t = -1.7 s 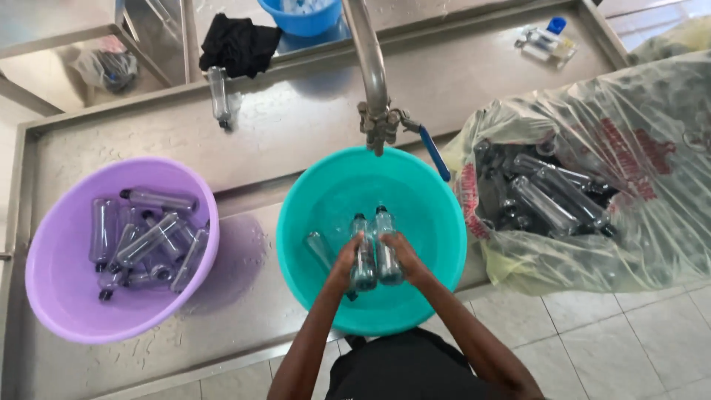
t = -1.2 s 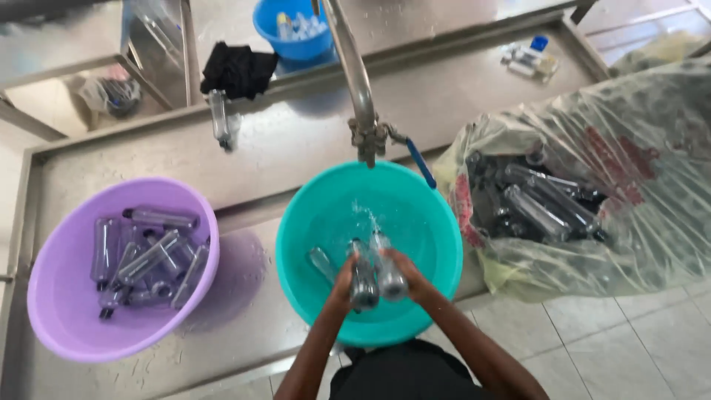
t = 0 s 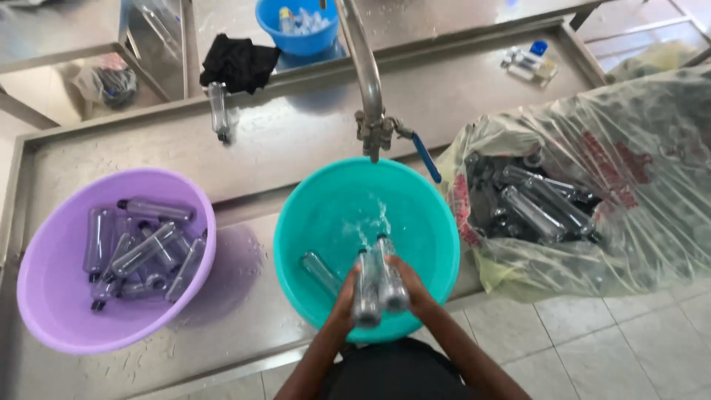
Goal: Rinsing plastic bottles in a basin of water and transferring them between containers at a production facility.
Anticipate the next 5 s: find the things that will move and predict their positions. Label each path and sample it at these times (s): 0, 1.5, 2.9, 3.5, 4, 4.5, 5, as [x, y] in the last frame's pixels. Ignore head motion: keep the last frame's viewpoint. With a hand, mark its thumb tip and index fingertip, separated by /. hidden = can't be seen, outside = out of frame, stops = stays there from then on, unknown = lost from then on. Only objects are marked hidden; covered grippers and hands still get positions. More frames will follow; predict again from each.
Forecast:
clear bottle with black neck: [367, 289] [321, 276] [333, 274] [327, 279] [317, 268] [209, 278] [124, 252]
clear bottle with black neck: [390, 274] [351, 279] [363, 280] [357, 283] [358, 267] [252, 269] [163, 239]
clear bottle with black neck: [322, 274] hidden [381, 230] [382, 254] [360, 231] [374, 245] [378, 247]
left hand: [356, 260]/[376, 274] [307, 255]/[341, 253] [319, 253]/[354, 253] [310, 259]/[347, 255] [303, 254]/[342, 245] [183, 265]/[218, 249] [141, 236]/[133, 238]
right hand: [389, 257]/[383, 270] [337, 256]/[350, 223] [370, 226]/[398, 213] [352, 264]/[344, 237] [369, 249]/[374, 232] [363, 239]/[380, 230] [365, 241]/[389, 237]

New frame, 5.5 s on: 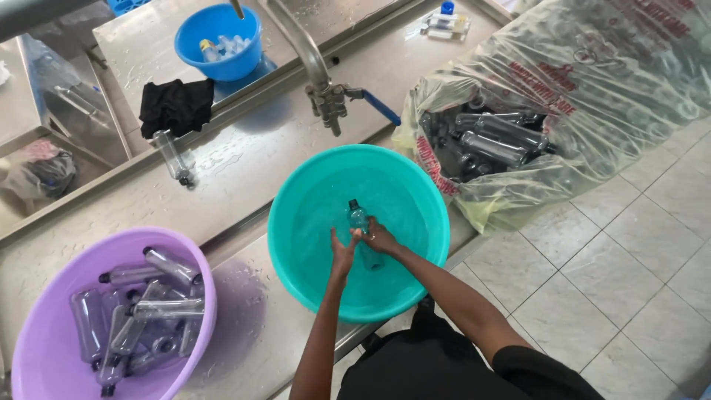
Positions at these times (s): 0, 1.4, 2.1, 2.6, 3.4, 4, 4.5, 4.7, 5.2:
clear bottle with black neck: [363, 233] [353, 243] [357, 239] [350, 235] stops
clear bottle with black neck: [493, 149] [489, 140] [367, 214] [362, 219] stops
left hand: [357, 233]/[329, 226] [361, 226]/[345, 230] [361, 219]/[345, 225] [361, 219]/[341, 218] [361, 220]/[343, 220] [358, 219]/[341, 218] stops
right hand: [352, 232]/[362, 221] [492, 161]/[498, 139] [362, 228]/[370, 205] [355, 226]/[365, 215] [352, 224]/[363, 212] [352, 225]/[365, 212] [350, 223]/[360, 212] [352, 228]/[361, 214] [353, 229]/[362, 214]

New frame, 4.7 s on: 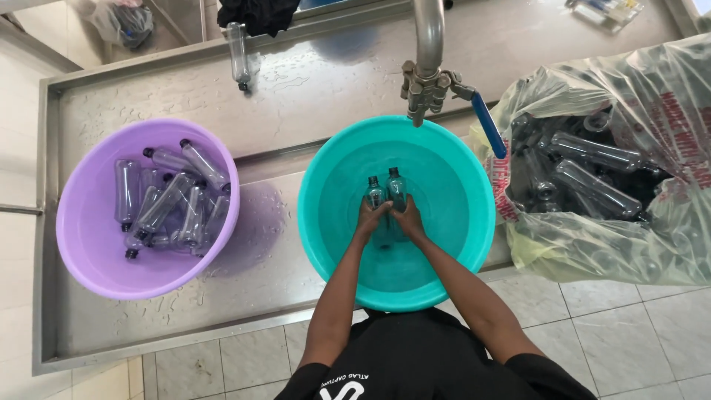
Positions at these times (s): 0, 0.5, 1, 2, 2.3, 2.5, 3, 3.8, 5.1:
clear bottle with black neck: [379, 211] [378, 212] [380, 212] [379, 218] [382, 219] [382, 230] [391, 240] [395, 252] [385, 250]
clear bottle with black neck: [399, 202] [398, 204] [400, 204] [399, 208] [410, 216] [410, 228] [421, 231] [421, 240] [415, 233]
left hand: [395, 201]/[380, 192] [392, 200]/[380, 191] [394, 200]/[382, 192] [396, 213]/[373, 202] [388, 200]/[389, 207] [387, 213]/[397, 219] [396, 231]/[402, 233] [399, 237]/[412, 241] [379, 232]/[401, 241]
right hand: [386, 205]/[402, 193] [387, 207]/[403, 194] [390, 207]/[404, 194] [388, 217]/[397, 196] [404, 202]/[395, 207] [408, 206]/[395, 220] [419, 219]/[410, 229] [418, 224]/[409, 238] [417, 233]/[412, 222]

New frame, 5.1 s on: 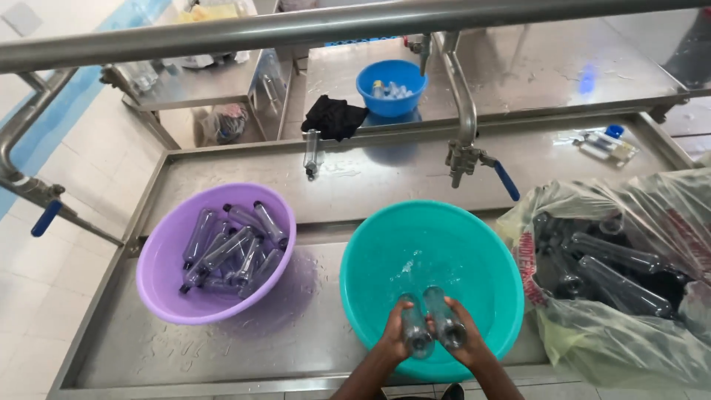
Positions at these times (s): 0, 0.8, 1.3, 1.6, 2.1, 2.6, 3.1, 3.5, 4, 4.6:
clear bottle with black neck: [414, 326] [411, 323] [361, 304] [270, 268] hidden hidden hidden hidden hidden hidden
clear bottle with black neck: [444, 317] [434, 346] [400, 305] [296, 264] [203, 297] hidden hidden hidden hidden hidden
clear bottle with black neck: [624, 287] [624, 287] [624, 287] [624, 287] [624, 287] [605, 286] [664, 276] [710, 277] outside outside
clear bottle with black neck: [617, 253] [617, 253] [617, 253] [617, 253] [617, 253] [617, 253] [607, 244] [623, 236] [564, 234] [423, 310]
left hand: [411, 306]/[430, 319] [406, 299]/[433, 314] [351, 288]/[381, 291] [252, 257]/[275, 253] [211, 256]/[174, 274] [491, 286]/[490, 271] [605, 271]/[620, 246] [609, 257]/[593, 238] [546, 233]/[561, 245] [420, 308]/[419, 312]
right hand: [446, 316]/[441, 306] [438, 307]/[420, 313] [452, 313]/[440, 320] [455, 337]/[448, 337] [517, 329]/[509, 324] [614, 313]/[628, 285] [663, 308]/[670, 282] [696, 286]/[689, 270] outside outside

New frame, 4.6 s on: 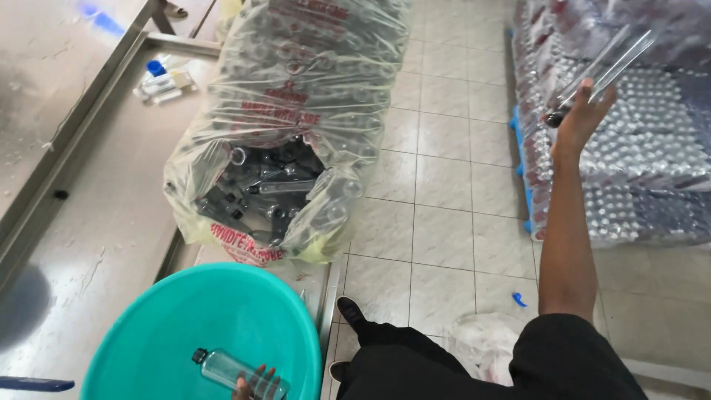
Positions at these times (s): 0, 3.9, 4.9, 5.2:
clear bottle with black neck: [600, 73] outside [227, 397] [227, 397]
clear bottle with black neck: [241, 373] outside outside outside
left hand: [238, 375]/[246, 367] outside [223, 328]/[194, 333] [267, 198]/[244, 219]
right hand: [582, 84]/[607, 80] outside [291, 190]/[287, 171] [298, 196]/[288, 170]

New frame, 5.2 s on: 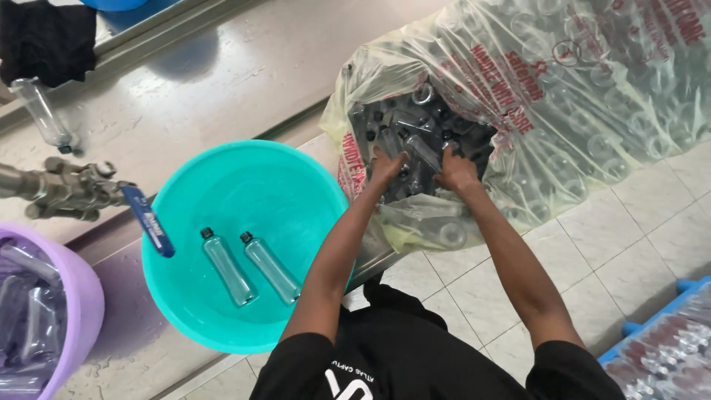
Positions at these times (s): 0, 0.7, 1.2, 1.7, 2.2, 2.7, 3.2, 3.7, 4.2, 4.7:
clear bottle with black neck: [391, 148] [266, 243] [237, 244] stops
clear bottle with black neck: [425, 154] [302, 231] [283, 199] [283, 199] [283, 199] [283, 199] [283, 199] [283, 199] [283, 199] hidden
clear bottle with black neck: hidden [375, 186] [375, 181] [295, 205] [261, 239] stops
clear bottle with black neck: hidden [420, 169] [418, 165] [406, 169] [267, 214] [267, 214] [267, 214] [267, 214] [267, 214] hidden
clear bottles with black necks: hidden hidden hidden hidden hidden hidden [401, 173] [385, 172] [396, 156] [293, 209]
clear bottles with black necks: hidden hidden hidden hidden hidden hidden [404, 129] [410, 132] [421, 127] [343, 154]
left hand: [408, 151]/[374, 145] [290, 250]/[251, 250] [395, 188]/[390, 169] [304, 226]/[271, 207] [253, 265]/[220, 259] [405, 169]/[393, 155] [410, 171]/[395, 173] [397, 152]/[364, 167] [419, 142]/[383, 144] [304, 209]/[264, 182]
right hand: [433, 176]/[449, 146] [313, 240]/[318, 222] [399, 161]/[417, 152] [410, 180]/[407, 150] [281, 246]/[281, 212] [437, 163]/[452, 131] [418, 141]/[422, 134] [404, 170]/[406, 123] [408, 149]/[410, 127] [337, 181]/[333, 138]

